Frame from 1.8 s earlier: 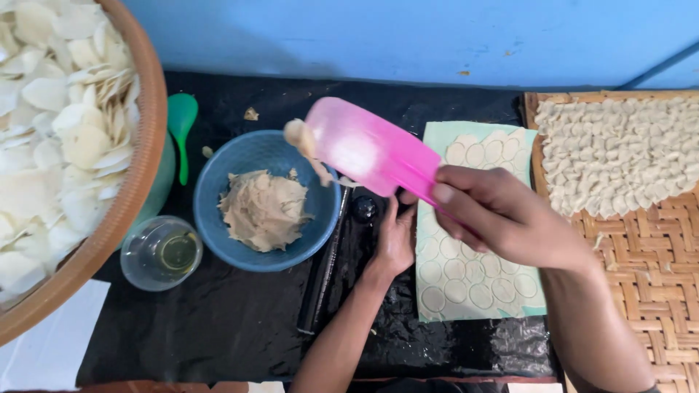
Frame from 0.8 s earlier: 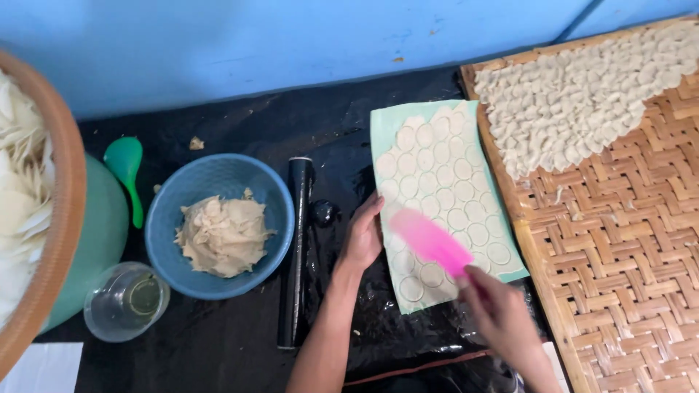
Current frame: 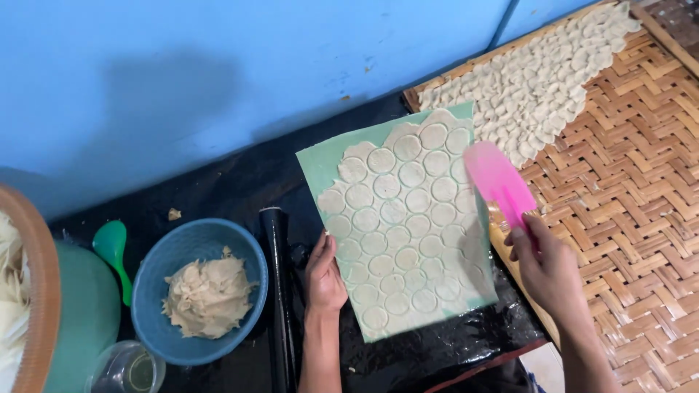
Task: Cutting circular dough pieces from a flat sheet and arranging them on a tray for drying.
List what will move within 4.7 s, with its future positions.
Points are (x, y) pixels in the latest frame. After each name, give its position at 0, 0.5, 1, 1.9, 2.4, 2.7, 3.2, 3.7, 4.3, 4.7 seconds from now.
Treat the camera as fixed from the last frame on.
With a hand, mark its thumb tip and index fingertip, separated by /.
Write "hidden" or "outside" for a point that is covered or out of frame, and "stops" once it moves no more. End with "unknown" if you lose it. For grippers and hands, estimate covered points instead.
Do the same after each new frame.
pink plastic spatula: (503, 186) (444, 197) (427, 212) (425, 208) (427, 212) (422, 212) (497, 189) (593, 111) (613, 108) (559, 149)
green sheet with cut dough: (402, 222) (431, 246) (441, 244) (442, 244) (444, 245) (444, 249) (438, 253) (461, 232) (459, 230) (470, 229)
round dough piece: (331, 202) (377, 197) (383, 196) (382, 194) (384, 196) (385, 196) (479, 158) (586, 82) hidden hidden
round dough piece: (353, 169) (403, 174) (409, 172) (408, 171) (409, 174) (410, 175) (415, 174) (452, 150) (454, 150) (467, 147)
round dough piece: (381, 160) (406, 167) (430, 174) (430, 174) (431, 176) (432, 178) (431, 179) (458, 160) (455, 163) (472, 158)
round dough piece: (407, 147) (429, 158) (451, 169) (450, 168) (452, 171) (453, 173) (468, 164) (481, 157) (478, 160) (495, 157)
left hand: (330, 241)/(337, 220) (361, 230)/(372, 213) (370, 230)/(383, 213) (370, 228)/(383, 210) (372, 229)/(384, 211) (371, 229)/(385, 213) (369, 231)/(381, 215) (394, 204)/(405, 190) (394, 204)/(404, 191) (403, 196)/(414, 184)
right hand: (515, 234)/(514, 223) (465, 241)/(463, 225) (449, 255)/(448, 236) (449, 252)/(449, 230) (454, 247)/(453, 233) (452, 242)/(450, 231) (518, 233)/(505, 230) (601, 135)/(593, 146) (625, 140)/(623, 140) (579, 194)/(578, 181)

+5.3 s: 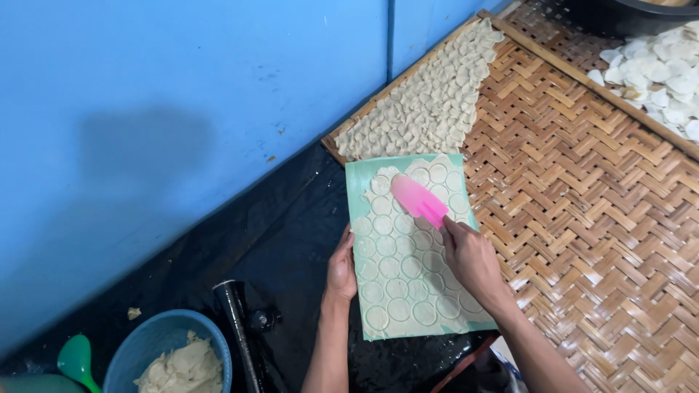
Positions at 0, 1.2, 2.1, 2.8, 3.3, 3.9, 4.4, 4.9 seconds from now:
pink plastic spatula: (421, 201) (418, 199) (442, 181) (509, 97) (519, 106) (448, 189) (446, 192) (438, 194)
round dough piece: (381, 186) (382, 189) (417, 163) (489, 79) hidden hidden hidden hidden
right hand: (444, 231)/(444, 219) (444, 226)/(441, 220) (469, 212)/(457, 212) (522, 121)/(516, 123) (536, 134)/(535, 132) (468, 223)/(471, 212) (466, 222)/(467, 215) (462, 224)/(459, 218)

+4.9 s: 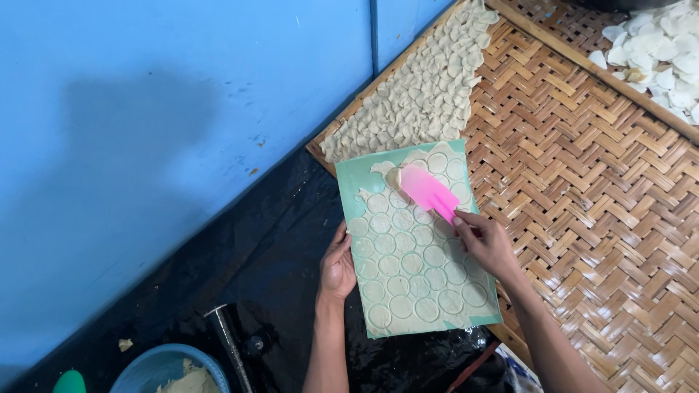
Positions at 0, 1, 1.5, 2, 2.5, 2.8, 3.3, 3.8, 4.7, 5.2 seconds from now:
pink plastic spatula: (429, 193) (504, 85) (488, 106) (461, 182) (453, 180) (446, 182) (473, 154) (509, 56) (451, 171) (442, 198)
round dough piece: (396, 177) (482, 70) hidden hidden hidden hidden hidden hidden hidden hidden
round dough piece: hidden (415, 164) (416, 164) (418, 166) (417, 166) (415, 163) (449, 130) (489, 37) hidden hidden
right hand: (456, 223)/(453, 216) (519, 107)/(516, 104) (507, 141)/(506, 136) (478, 215)/(484, 204) (473, 213)/(474, 202) (466, 215)/(468, 204) (492, 189)/(487, 185) (515, 83)/(517, 85) (478, 203)/(479, 193) (467, 230)/(469, 218)

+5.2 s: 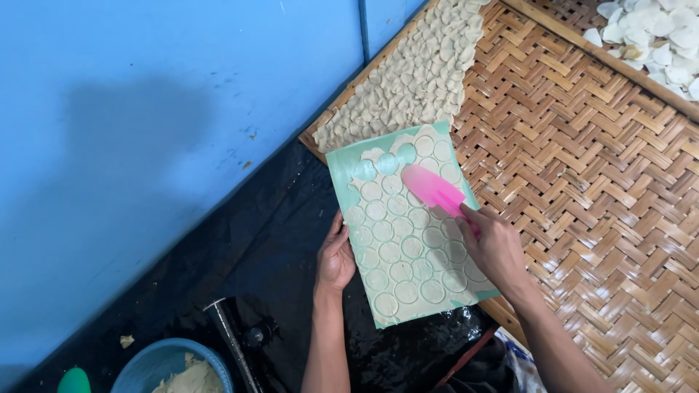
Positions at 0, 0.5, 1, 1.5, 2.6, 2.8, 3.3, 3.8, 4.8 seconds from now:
pink plastic spatula: (435, 190) (430, 190) (425, 194) (452, 158) (509, 61) (438, 154) (414, 197) (409, 195) (489, 96)
round dough piece: (392, 184) (390, 185) (390, 184) (425, 137) hidden hidden hidden hidden hidden
round dough piece: (371, 191) (371, 191) (370, 191) (370, 191) (371, 190) (369, 187) (370, 189) (369, 190) (468, 73)
round dough piece: hidden hidden hidden hidden (427, 166) (422, 168) (408, 172) (409, 173) (427, 165)
right hand: (461, 221)/(463, 209) (457, 219)/(456, 209) (454, 222)/(453, 210) (480, 196)/(471, 189) (526, 92)/(527, 86) (468, 184)/(466, 177) (439, 227)/(441, 214) (435, 224)/(436, 212) (507, 131)/(503, 127)

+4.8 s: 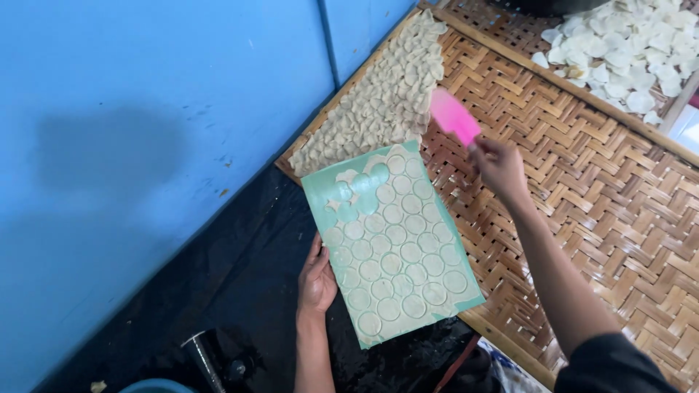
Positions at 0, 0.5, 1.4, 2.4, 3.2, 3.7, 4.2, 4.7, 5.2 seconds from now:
pink plastic spatula: (454, 117) (462, 67) (377, 230) (362, 242) (470, 68) (467, 62) (448, 115) (424, 198) (421, 198)
round dough piece: (433, 96) (438, 54) hidden hidden hidden hidden hidden hidden hidden
round dough piece: (333, 237) (333, 238) (332, 235) (328, 240) (448, 54) (442, 53) hidden hidden hidden
round dough piece: (386, 194) (383, 193) hidden (372, 223) (384, 193) stops
round dough piece: (402, 184) (399, 184) (383, 192) (382, 194) (400, 183) (400, 186) (399, 184) hidden hidden
right hand: (473, 149)/(470, 145) (473, 87)/(476, 83) (409, 256)/(407, 243) (396, 263)/(393, 251) (480, 92)/(484, 91) (477, 81)/(481, 82) (470, 144)/(468, 135) (448, 226)/(452, 214) (445, 226)/(447, 216)

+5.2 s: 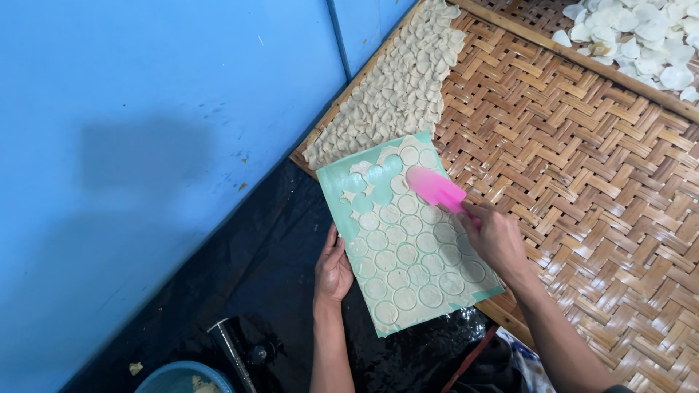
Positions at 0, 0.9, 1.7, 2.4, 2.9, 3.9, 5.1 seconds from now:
pink plastic spatula: (438, 189) (482, 85) (483, 32) (478, 92) (458, 175) (449, 168) (477, 103)
round dough piece: (400, 184) (457, 67) (458, 24) hidden hidden hidden hidden
round dough piece: hidden (415, 175) (417, 176) (417, 175) (419, 176) (420, 175) (454, 82)
right hand: (463, 217)/(464, 206) (499, 114)/(499, 111) (495, 53)/(497, 49) (500, 129)/(501, 117) (479, 208)/(484, 194) (470, 197)/(471, 184) (500, 138)/(493, 137)

